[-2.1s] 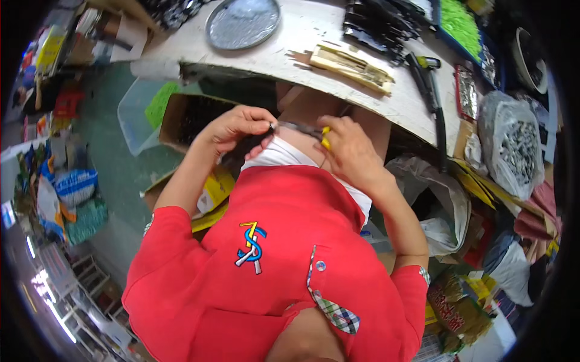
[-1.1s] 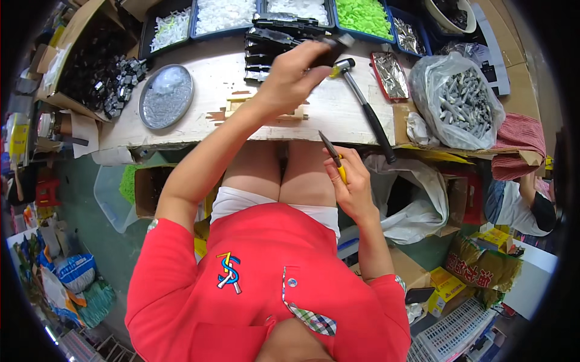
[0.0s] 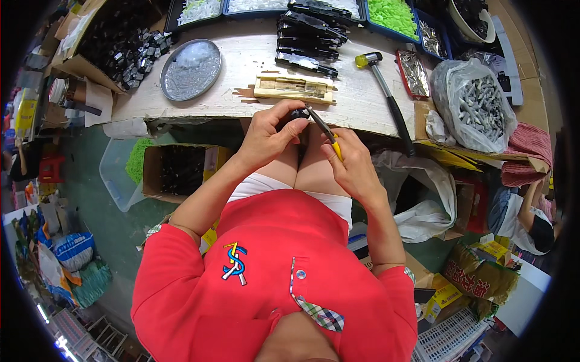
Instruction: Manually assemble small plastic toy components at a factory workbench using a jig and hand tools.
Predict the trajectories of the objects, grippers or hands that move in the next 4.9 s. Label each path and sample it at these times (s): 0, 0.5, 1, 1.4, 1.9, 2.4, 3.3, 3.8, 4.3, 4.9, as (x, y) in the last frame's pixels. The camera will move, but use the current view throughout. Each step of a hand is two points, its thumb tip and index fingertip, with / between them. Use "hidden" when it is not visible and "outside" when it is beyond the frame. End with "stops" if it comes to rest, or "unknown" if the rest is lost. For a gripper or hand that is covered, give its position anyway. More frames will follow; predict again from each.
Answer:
yellow-handled needle-nose pliers: (330, 137) (327, 142) (324, 148) (322, 147) (321, 146) (321, 153) (325, 148) (326, 154) (334, 146) (341, 142)
black plastic toy body: (287, 122) (273, 148) (269, 152) (270, 148) (272, 146) (273, 141) (283, 131) (271, 152) (202, 163) hidden
black plastic toy body: (306, 65) (306, 65) (306, 65) (306, 65) (306, 65) (306, 65) (306, 65) (306, 65) (306, 65) (305, 43)
left hand: (305, 123)/(306, 108) (298, 121)/(303, 124) (295, 128)/(298, 134) (295, 128)/(299, 127) (287, 121)/(297, 117) (290, 129)/(294, 122) (297, 130)/(295, 116) (294, 138)/(299, 131) (208, 164)/(202, 153) (299, 55)/(300, 44)
right hand: (325, 148)/(329, 142) (324, 155)/(332, 154) (323, 164)/(330, 161) (321, 162)/(329, 159) (319, 162)/(326, 153) (319, 164)/(329, 164) (318, 161)/(327, 151) (324, 167)/(335, 168) (333, 159)/(340, 152) (337, 154)/(345, 149)

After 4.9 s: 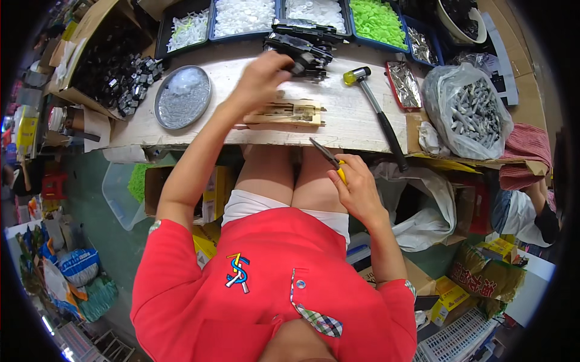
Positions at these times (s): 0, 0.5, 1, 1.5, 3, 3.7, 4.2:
yellow-handled needle-nose pliers: (333, 162) (319, 148) (320, 156) (311, 174) (294, 178) (293, 183) (303, 175)
black plastic toy body: (292, 66) (266, 156) (262, 163) (253, 182) (249, 189) (242, 175) hidden
left hand: (288, 77)/(289, 65) (266, 138)/(284, 121) (271, 146)/(286, 130) (267, 156)/(280, 162) (257, 163)/(264, 158) (260, 172)/(257, 163) (210, 160)/(208, 148)
right hand: (330, 174)/(337, 169) (311, 160)/(316, 150) (314, 169)/(316, 159) (310, 189)/(318, 186) (293, 194)/(303, 184) (291, 195)/(300, 193) (302, 190)/(310, 184)

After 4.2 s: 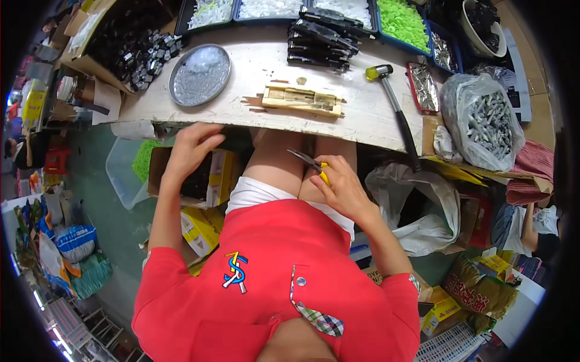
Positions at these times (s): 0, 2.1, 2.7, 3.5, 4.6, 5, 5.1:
yellow-handled needle-nose pliers: (315, 166) (314, 159) (313, 156) (340, 123) (329, 162) stops
black plastic toy body: (326, 37) (256, 167) hidden hidden hidden hidden hidden
black plastic toy body: (337, 22) (337, 22) (338, 27) (291, 100) (276, 162) (272, 169) (272, 167)
left hand: (220, 142)/(219, 129) (274, 141)/(282, 150) (333, 41)/(333, 26) (300, 99)/(307, 89) (289, 136)/(301, 150) (285, 133)/(299, 149) (284, 131)/(298, 146)
right hand: (313, 180)/(321, 176) (315, 177)/(323, 172) (312, 171)/(318, 160) (334, 136)/(338, 127) (330, 177)/(339, 173) (320, 178)/(329, 175) (320, 175)/(329, 169)

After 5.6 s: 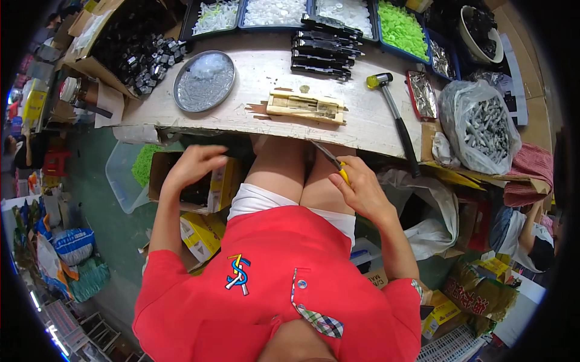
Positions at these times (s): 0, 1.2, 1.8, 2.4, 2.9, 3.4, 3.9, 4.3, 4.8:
yellow-handled needle-nose pliers: (336, 164) (339, 144) (330, 171) (320, 164) (333, 163) (329, 141) (329, 169) (322, 162) (328, 163)
black plastic toy body: (332, 27) (300, 123) (272, 175) hidden hidden hidden hidden hidden hidden
black plastic toy body: hidden (329, 38) (329, 38) (329, 38) (307, 24) (289, 123) (272, 172) (209, 172) hidden
left hand: (225, 158)/(224, 149) (309, 128)/(314, 115) (296, 148)/(302, 159) (260, 127)/(256, 119) (313, 38)/(316, 27) (302, 126)/(304, 113) (296, 146)/(301, 156) (222, 181)/(215, 168) (329, 66)/(333, 55)
right hand: (332, 178)/(339, 172) (333, 156)/(337, 151) (331, 186)/(338, 181) (319, 180)/(325, 169) (330, 174)/(336, 167) (324, 153)/(329, 145) (327, 181)/(337, 179) (318, 177)/(326, 170) (325, 177)/(332, 167)

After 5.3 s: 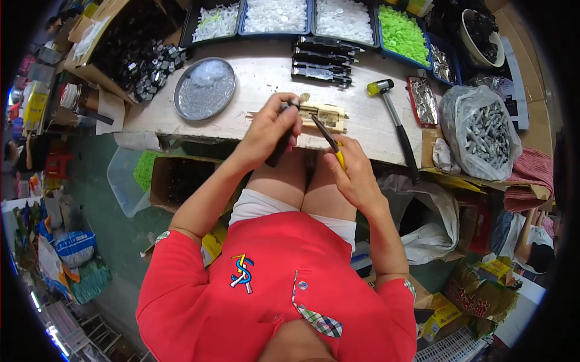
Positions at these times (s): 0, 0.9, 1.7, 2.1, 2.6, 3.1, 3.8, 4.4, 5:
yellow-handled needle-nose pliers: (333, 144) (326, 170) (322, 171) (326, 177) (327, 166) (339, 138) (337, 149) (335, 166) (317, 167)
black plastic toy body: (282, 138) (267, 179) hidden hidden hidden hidden hidden hidden hidden
black plastic toy body: (330, 44) (330, 44) (330, 44) (328, 51) (312, 40) (293, 117) (300, 130) (282, 169) hidden
left hand: (292, 108)/(297, 100) (293, 152)/(299, 159) (251, 74)/(250, 71) (335, 60)/(341, 46) (313, 48)/(315, 33) (304, 118)/(308, 111) (309, 131)/(313, 114) (300, 140)/(307, 152) (223, 162)/(221, 159)
right hand: (327, 158)/(332, 152) (324, 186)/(333, 184) (321, 185)/(324, 176) (324, 189)/(332, 184) (325, 179)/(333, 173) (332, 152)/(338, 145) (330, 163)/(335, 159) (332, 179)/(338, 176) (315, 182)/(321, 175)

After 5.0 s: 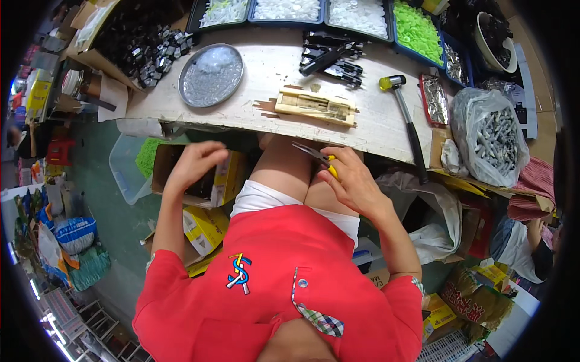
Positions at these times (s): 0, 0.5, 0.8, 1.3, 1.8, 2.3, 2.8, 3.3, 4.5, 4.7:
yellow-handled needle-nose pliers: (324, 161) (339, 163) (350, 133) (347, 147) (321, 167) (324, 161) (345, 150) (349, 140) (319, 157) (319, 158)
black plastic toy body: (325, 59) (326, 38) (298, 101) (312, 122) (266, 174) hidden hidden hidden hidden hidden
black plastic toy body: (333, 74) (333, 74) (333, 74) (333, 74) (333, 74) (333, 74) (295, 69) (305, 116) hidden hidden
left hand: (227, 152)/(225, 149) (328, 50)/(326, 35) (313, 93)/(318, 81) (325, 128)/(324, 114) (284, 154)/(290, 161) (316, 85)/(318, 77) (291, 56)/(303, 39) (318, 120)/(320, 109) (232, 157)/(231, 145) (307, 75)/(303, 68)
right hand: (322, 177)/(329, 169) (335, 175)/(342, 167) (344, 147)/(349, 138) (340, 160)/(347, 157) (321, 183)/(330, 175) (321, 177)/(328, 167) (339, 164)/(347, 159) (341, 155)/(346, 148) (316, 174)/(324, 166) (319, 173)/(328, 167)

